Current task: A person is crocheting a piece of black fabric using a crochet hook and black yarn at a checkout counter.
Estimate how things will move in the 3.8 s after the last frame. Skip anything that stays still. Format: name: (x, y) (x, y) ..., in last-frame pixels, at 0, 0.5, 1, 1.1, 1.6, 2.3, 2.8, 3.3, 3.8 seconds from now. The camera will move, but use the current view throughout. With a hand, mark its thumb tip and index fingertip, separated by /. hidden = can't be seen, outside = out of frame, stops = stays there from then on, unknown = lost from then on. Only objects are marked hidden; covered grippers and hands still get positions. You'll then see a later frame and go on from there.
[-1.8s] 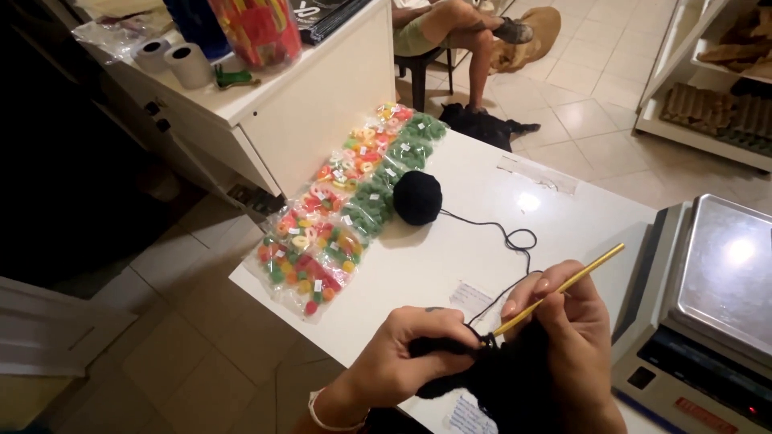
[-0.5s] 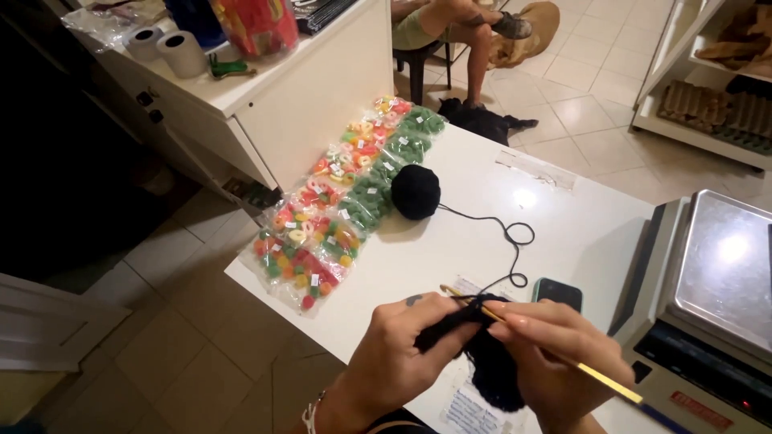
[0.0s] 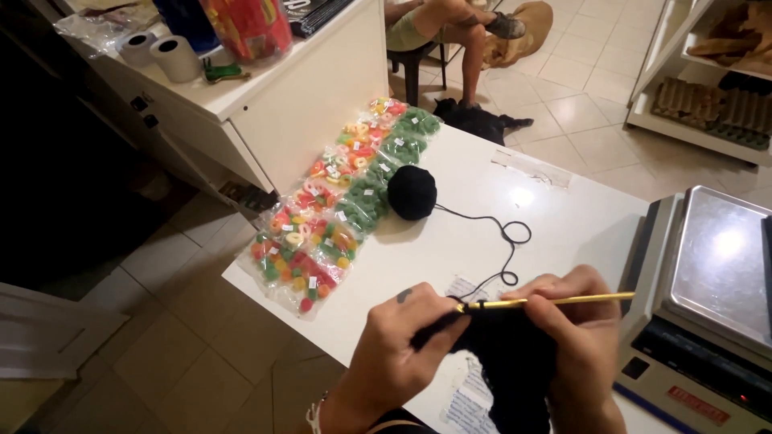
gold crochet hook: (546, 301) (520, 354) (560, 299) (555, 294) (587, 315) (581, 316) (563, 342) (558, 329) (550, 296)
black crocheted fabric: (507, 359) (481, 344) (510, 387) (511, 383) (507, 351) (498, 361) (493, 348) (504, 379) (508, 392)
left hand: (464, 321)/(462, 313) (465, 318)/(464, 294) (475, 379)/(478, 370) (474, 378)/(477, 369) (477, 322)/(463, 317) (454, 325)/(454, 333) (459, 304)/(449, 286) (481, 350)/(496, 314) (456, 370)/(465, 361)
right hand: (527, 298)/(547, 303) (477, 336)/(496, 337) (550, 302)/(556, 289) (549, 295)/(550, 280) (553, 310)/(585, 307) (549, 310)/(577, 307) (523, 342)/(541, 331) (538, 332)/(556, 326) (551, 291)/(544, 284)

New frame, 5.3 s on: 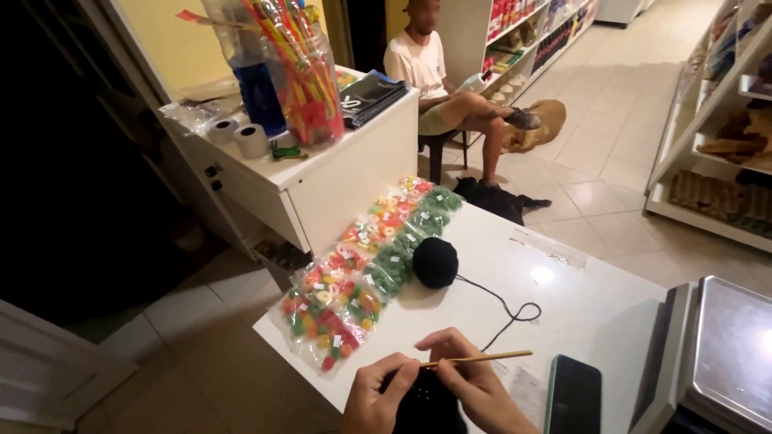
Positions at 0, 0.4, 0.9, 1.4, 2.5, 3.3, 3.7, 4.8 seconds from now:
gold crochet hook: (476, 358) (471, 351) (479, 353) (503, 402) (504, 367) (510, 407) (509, 371) outside
black crocheted fabric: (425, 404) (433, 408) (435, 411) (432, 416) (459, 424) outside outside (430, 408)
left hand: (416, 362)/(423, 381) (408, 371)/(410, 380) (402, 371)/(413, 381) (409, 383)/(416, 384) (419, 396)/(424, 410) (445, 425)/(453, 395) outside (420, 399)/(422, 388)
right hand: (435, 360)/(418, 352) (444, 355)/(442, 358) (466, 350)/(469, 354) (468, 390)/(479, 390) (487, 363)/(498, 368) (485, 415)/(504, 404) (505, 369)/(503, 351) (438, 424)/(451, 423)

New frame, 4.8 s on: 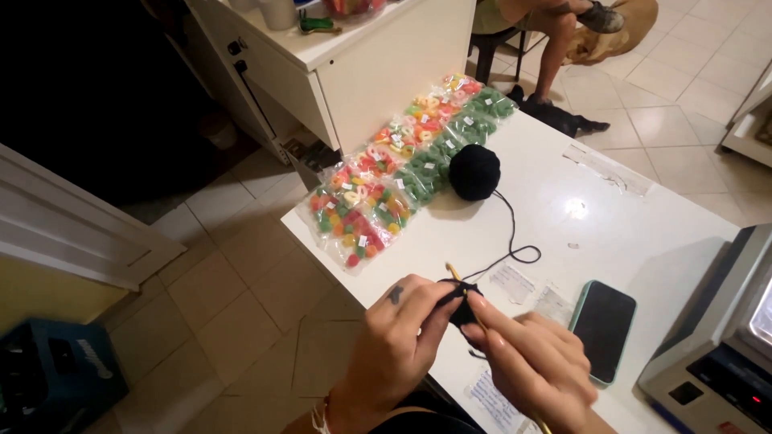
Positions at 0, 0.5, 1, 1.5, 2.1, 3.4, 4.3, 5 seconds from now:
gold crochet hook: (497, 347) (578, 297) (535, 356) (539, 370) (571, 306) (500, 354) (550, 305) (580, 322)
black crocheted fabric: (464, 309) (508, 352) (479, 313) (482, 331) (515, 386) (471, 305) (506, 358) (521, 374)
left hand: (455, 299)/(458, 289) (459, 306)/(466, 305) (469, 293)/(455, 289) (467, 294)/(451, 298) (480, 380)/(475, 363) (470, 301)/(456, 300) (472, 309)/(474, 294) (486, 348)/(485, 336)
right hand: (470, 325)/(489, 325) (559, 295)/(581, 295) (513, 332)/(491, 347) (502, 352)/(499, 349) (562, 307)/(567, 297) (480, 334)/(486, 330) (532, 303)/(558, 306) (558, 324)/(582, 314)

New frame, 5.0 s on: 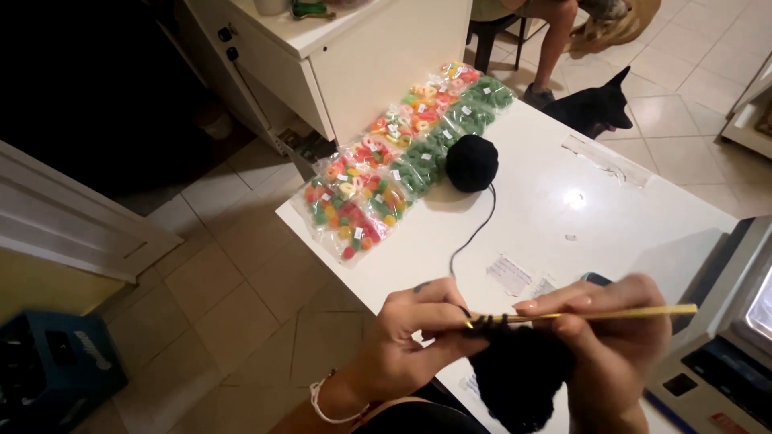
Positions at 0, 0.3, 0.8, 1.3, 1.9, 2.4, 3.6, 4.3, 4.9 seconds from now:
gold crochet hook: (580, 316) (570, 294) (583, 296) (582, 364) (546, 365) (522, 350) (563, 364) (584, 300) (591, 311)
black crocheted fabric: (519, 369) (518, 381) (518, 359) (504, 340) (484, 341) (490, 319) (503, 326) (525, 387) (519, 357)
left hand: (484, 342)/(483, 330) (473, 363)/(470, 359) (480, 318)/(482, 315) (472, 306)/(481, 277) (466, 296)/(463, 277) (482, 299)/(476, 300) (481, 287)/(462, 289) (490, 366)/(505, 358) (483, 311)/(488, 294)
right hand: (558, 318)/(582, 308) (566, 292)/(568, 290) (564, 291)/(580, 291) (543, 355)/(556, 344) (516, 362)/(534, 341) (494, 333)/(501, 334) (528, 351)/(537, 351) (578, 301)/(581, 295) (563, 302)/(595, 305)

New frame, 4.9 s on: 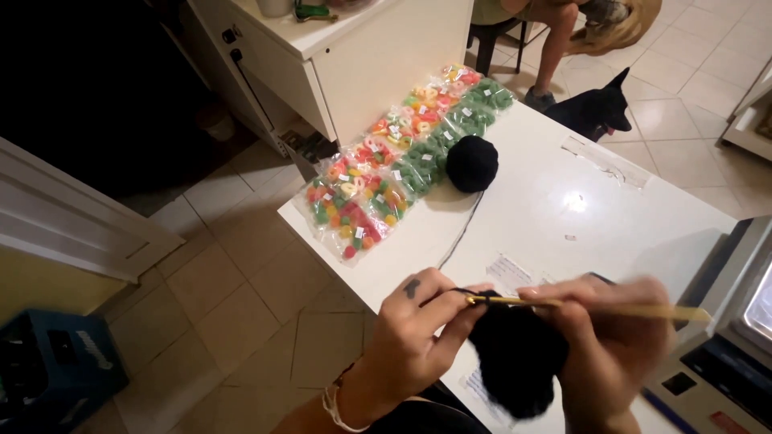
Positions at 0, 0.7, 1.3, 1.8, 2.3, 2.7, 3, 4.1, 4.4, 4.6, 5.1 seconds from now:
gold crochet hook: (587, 307) (581, 300) (551, 283) (526, 301) (510, 308) (487, 281) (480, 261) (565, 218) (565, 222) (582, 220) (545, 227)
black crocheted fabric: (516, 352) (512, 365) (510, 350) (477, 345) (478, 349) (458, 319) (440, 281) (533, 253) (525, 254) (527, 255) (505, 240)
left hand: (480, 307)/(486, 291) (485, 328)/(503, 306) (479, 306)/(500, 294) (448, 300)/(462, 286) (443, 303)/(453, 291) (440, 272)/(449, 267) (450, 253)/(467, 237) (481, 265)/(487, 245) (506, 246)/(517, 230) (465, 272)/(520, 213) (512, 260)/(531, 244)
right hand: (559, 299)/(591, 301) (564, 300)/(576, 294) (538, 279)/(553, 286) (503, 299)/(524, 298) (492, 311)/(500, 303) (469, 286)/(472, 274) (459, 262)/(462, 251) (555, 220)/(556, 210) (546, 221)/(557, 206) (565, 220)/(577, 206) (519, 231)/(521, 217)

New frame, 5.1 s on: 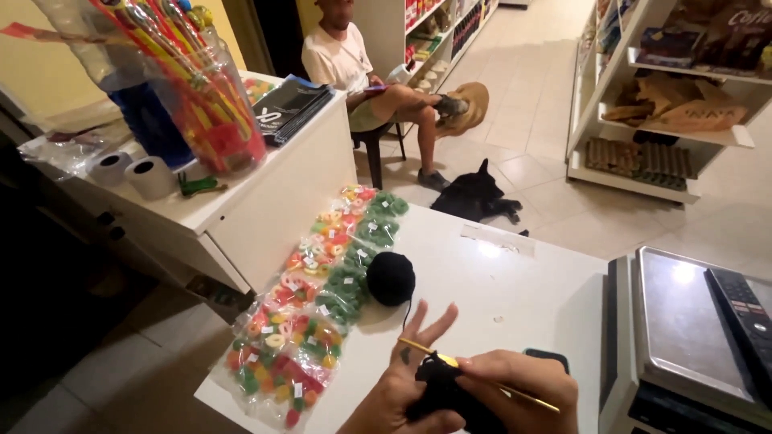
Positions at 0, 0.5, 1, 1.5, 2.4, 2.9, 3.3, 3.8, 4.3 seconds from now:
gold crochet hook: (479, 374) (507, 348) (513, 344) (569, 371) (525, 376) (517, 352) (500, 407) (521, 364) (495, 357)
black crocheted fabric: (449, 395) (455, 409) (447, 427) outside (440, 433) (439, 419) (423, 395) outside outside
left hand: (462, 418)/(472, 385) (457, 392)/(457, 389) (464, 389)/(465, 379) (458, 390)/(467, 379) (457, 383)/(458, 366) (458, 385)/(454, 372) (453, 368)/(450, 354) outside (447, 426)/(449, 416)
right hand: (457, 383)/(455, 370) (507, 348)/(497, 342) (521, 337)/(517, 342) (555, 356)/(572, 359) (509, 371)/(529, 369) (512, 345)/(522, 351) (468, 402)/(478, 381) (522, 360)/(523, 336) (500, 342)/(505, 350)

